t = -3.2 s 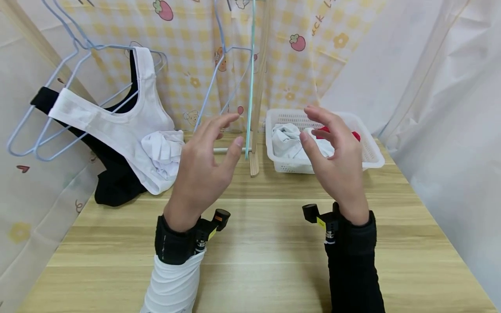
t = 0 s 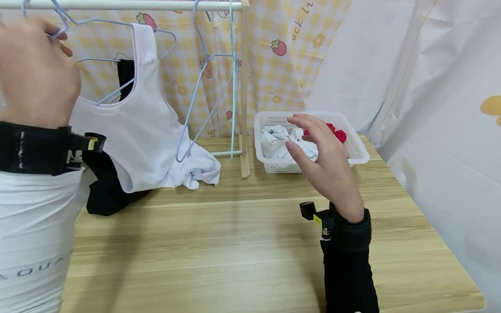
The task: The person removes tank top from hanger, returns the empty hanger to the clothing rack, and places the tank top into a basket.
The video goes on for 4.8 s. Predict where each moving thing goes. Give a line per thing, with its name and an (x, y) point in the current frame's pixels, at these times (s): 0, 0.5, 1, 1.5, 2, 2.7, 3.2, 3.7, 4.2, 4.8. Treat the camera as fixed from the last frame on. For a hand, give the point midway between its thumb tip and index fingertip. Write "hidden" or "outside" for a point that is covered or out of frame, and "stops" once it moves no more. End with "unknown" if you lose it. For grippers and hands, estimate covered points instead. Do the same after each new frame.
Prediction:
plain white tank top: hidden hidden (136, 191) (148, 204) (179, 203) (238, 201) (238, 199) (245, 192) (251, 195) (252, 207)
light blue wire hanger: hidden hidden (89, 136) (133, 187) (170, 174) (230, 153) (228, 153) (229, 147) (225, 134) (235, 117)
right hand: (286, 131) (289, 131) (290, 131) (290, 132) (302, 131) (304, 144) (305, 149) (339, 138) (354, 131) (293, 146)

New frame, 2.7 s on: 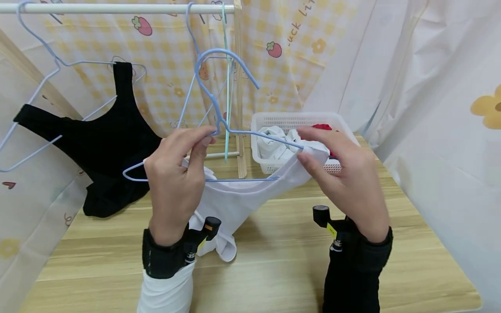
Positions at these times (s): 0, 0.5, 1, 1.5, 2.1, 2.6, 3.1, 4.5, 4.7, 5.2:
plain white tank top: (231, 202) (231, 200) (239, 193) (244, 196) (246, 208) (242, 214) stops
light blue wire hanger: (223, 155) (222, 154) (223, 149) (219, 136) (228, 119) (230, 120) (222, 120) (125, 130) (137, 125) (155, 111)
left hand: (207, 133) (204, 133) (198, 130) (189, 127) (186, 128) (179, 129) (169, 127) (90, 132) (107, 129) (128, 107)
right hand: (297, 144) (298, 150) (332, 138) (346, 131) (287, 147) (244, 183) (246, 188) (266, 171) stops

